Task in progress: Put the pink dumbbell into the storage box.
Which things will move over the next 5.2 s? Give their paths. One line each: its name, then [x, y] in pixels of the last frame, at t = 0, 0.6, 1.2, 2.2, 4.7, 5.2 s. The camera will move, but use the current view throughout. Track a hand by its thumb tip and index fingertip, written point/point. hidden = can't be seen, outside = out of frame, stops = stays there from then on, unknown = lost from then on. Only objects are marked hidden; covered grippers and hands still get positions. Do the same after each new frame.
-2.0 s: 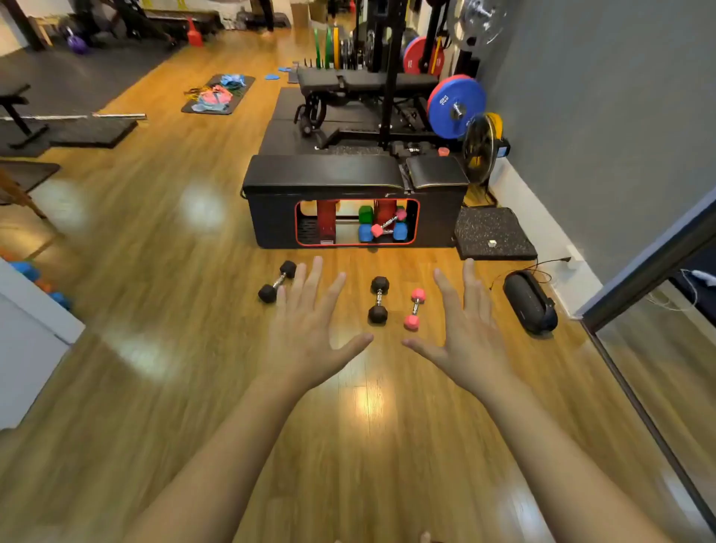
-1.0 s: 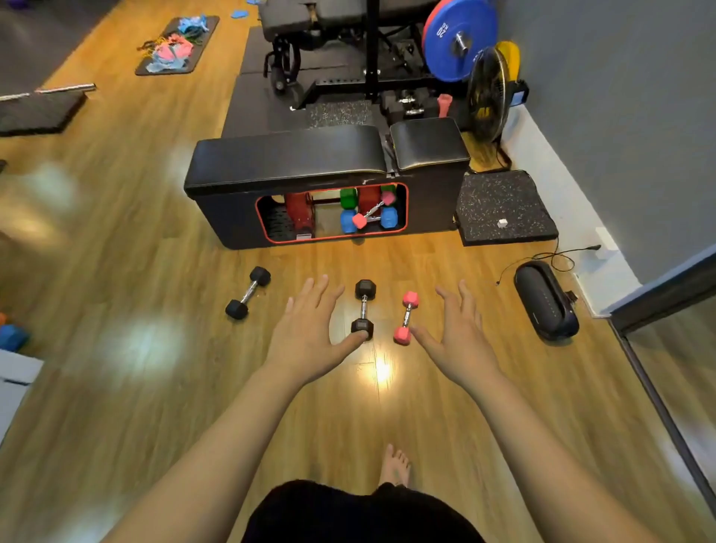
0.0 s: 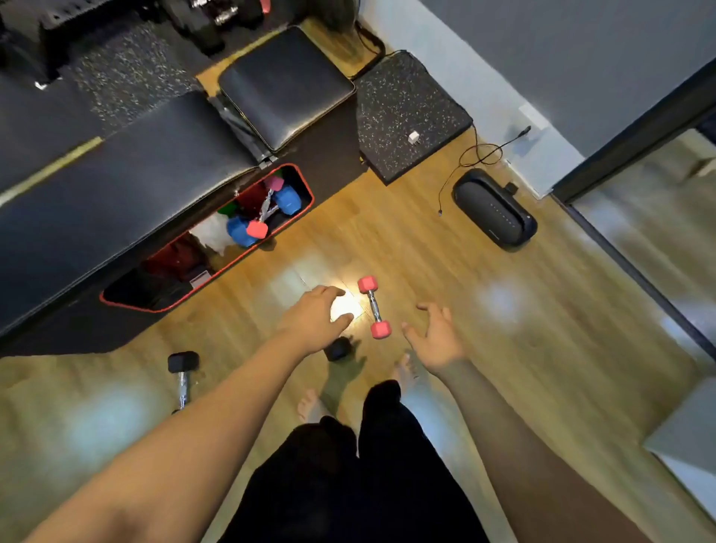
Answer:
coral pink dumbbell: [375, 307] [375, 307] [374, 304] [334, 282] [261, 187] [248, 189]
left hand: [354, 317]/[342, 300] [362, 284]/[359, 280] [366, 294]/[365, 294] [326, 288]/[326, 281] [264, 300]/[261, 311] [238, 244]/[228, 242]
right hand: [402, 322]/[417, 307] [384, 308]/[390, 304] [369, 308]/[374, 304] [330, 277]/[332, 278] [248, 205]/[243, 198] [246, 232]/[246, 223]

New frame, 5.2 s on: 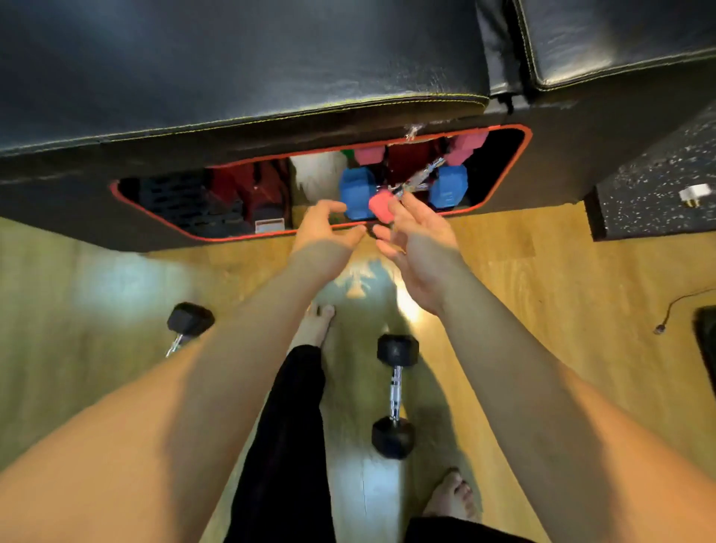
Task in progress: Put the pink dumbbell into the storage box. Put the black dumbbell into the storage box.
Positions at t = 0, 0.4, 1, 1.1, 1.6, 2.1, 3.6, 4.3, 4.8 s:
black hex dumbbell: [177, 343] [177, 343] [177, 343] [177, 343] [175, 352] [197, 349] [246, 309] [261, 261] [265, 206]
left hand: [362, 227]/[345, 211] [248, 358]/[244, 341] outside outside [136, 375]/[121, 363] [172, 391]/[146, 372] [207, 321]/[185, 289] [226, 273]/[201, 247] [233, 217]/[204, 200]
right hand: [396, 218]/[400, 197] [310, 379]/[309, 328] [16, 447]/[35, 419] [14, 429]/[30, 409] [133, 333]/[139, 316] [178, 340]/[168, 314] [248, 321]/[275, 299] [270, 268]/[295, 244] [275, 209]/[302, 186]

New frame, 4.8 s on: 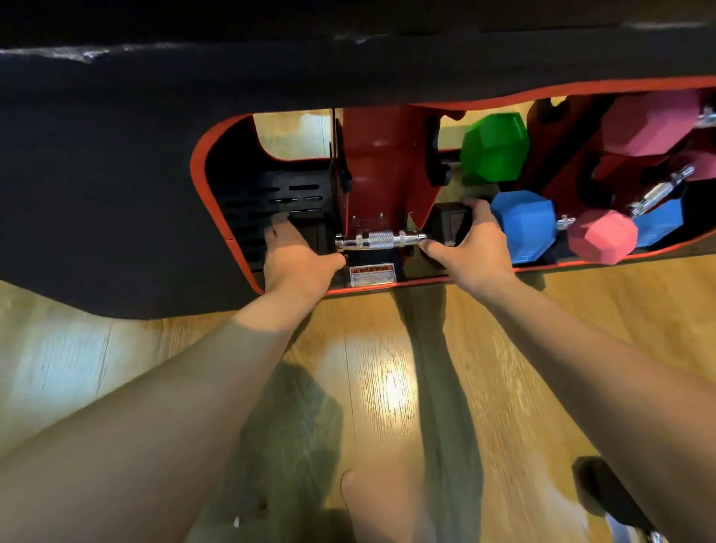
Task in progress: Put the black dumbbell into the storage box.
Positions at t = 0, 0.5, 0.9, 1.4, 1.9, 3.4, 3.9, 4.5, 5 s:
black hex dumbbell: [626, 509] hidden hidden hidden hidden outside [522, 472] [368, 402] [365, 402]
left hand: [340, 255]/[287, 228] [357, 258]/[307, 208] [358, 258]/[303, 212] [354, 262]/[305, 207] [345, 276]/[302, 204] [484, 515]/[481, 467] [460, 475]/[468, 420] [313, 435]/[307, 372] [323, 413]/[316, 357]
right hand: [421, 240]/[461, 205] [404, 251]/[449, 199] [405, 250]/[447, 200] [405, 252]/[448, 199] [413, 277]/[462, 211] outside [494, 455]/[501, 452] [357, 427]/[353, 389] [396, 446]/[434, 409]

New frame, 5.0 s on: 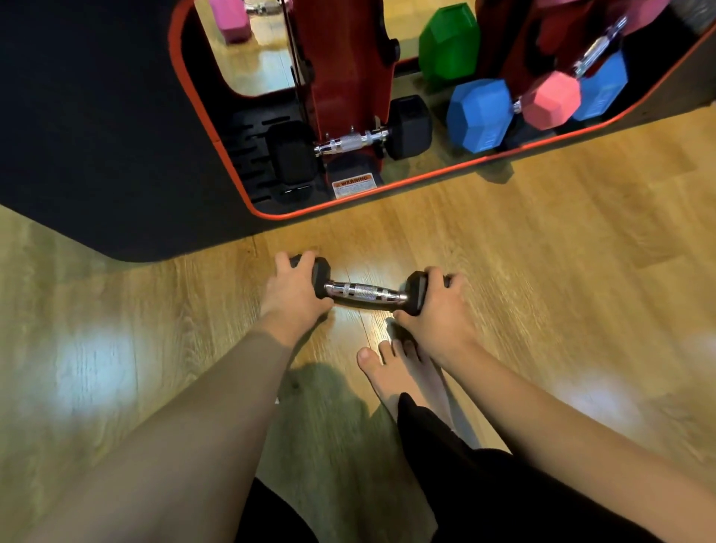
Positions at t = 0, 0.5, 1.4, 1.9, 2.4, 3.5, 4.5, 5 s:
black hex dumbbell: [366, 293] [367, 293] [369, 288] [363, 144] [344, 50] [342, 35] stops
left hand: [330, 302]/[315, 258] [347, 303]/[359, 287] [338, 287]/[332, 273] [309, 162]/[296, 123] [300, 86]/[256, 35] [319, 68]/[277, 35] [315, 52]/[275, 38] [317, 50]/[276, 33]
right hand: [396, 314]/[423, 279] [396, 314]/[423, 277] [401, 306]/[436, 266] [411, 160]/[466, 98] [396, 52]/outside [382, 55]/outside [382, 55]/outside [385, 56]/outside

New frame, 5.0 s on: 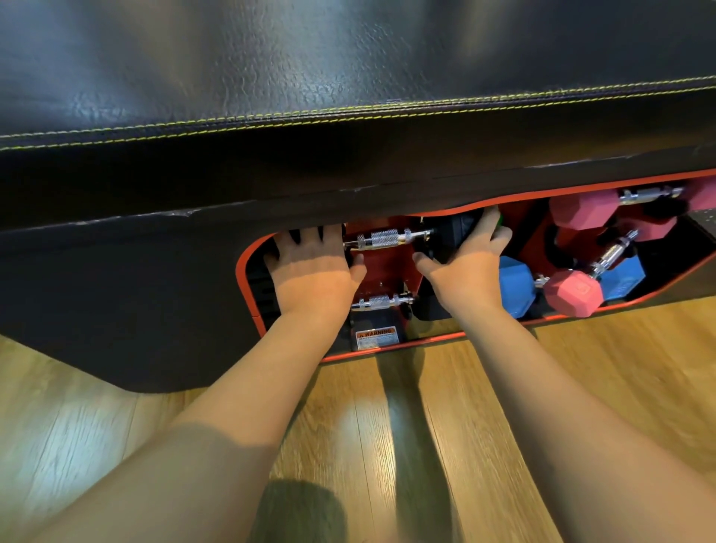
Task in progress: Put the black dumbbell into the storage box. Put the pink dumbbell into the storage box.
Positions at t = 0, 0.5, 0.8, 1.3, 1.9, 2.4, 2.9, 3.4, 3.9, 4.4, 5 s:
left hand: [361, 253]/[327, 234] [345, 340]/[321, 266] unknown
right hand: [419, 252]/[486, 205] [425, 317]/[489, 264] unknown

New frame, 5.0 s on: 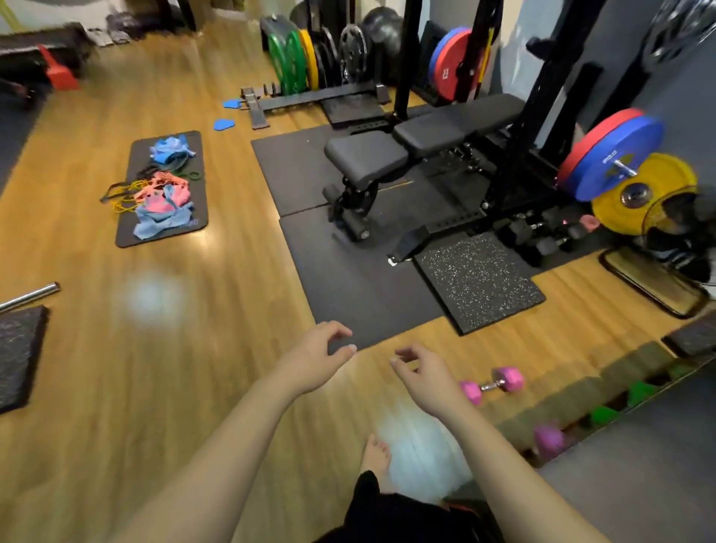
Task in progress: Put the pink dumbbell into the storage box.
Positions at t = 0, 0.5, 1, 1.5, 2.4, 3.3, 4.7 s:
magenta pink dumbbell: [491, 386] [491, 386] [491, 386] [491, 386] [491, 386] [490, 384] [500, 430]
left hand: [352, 346]/[350, 336] [396, 247]/[397, 243] [436, 206]/[440, 208] [493, 237]/[497, 241] [592, 262]/[591, 269] [541, 357]/[546, 367] [531, 385]/[549, 411]
right hand: [391, 359]/[394, 353] [424, 265]/[426, 266] [453, 234]/[459, 239] [490, 266]/[496, 275] [569, 299]/[568, 307] [507, 366]/[506, 376] [504, 402]/[508, 422]

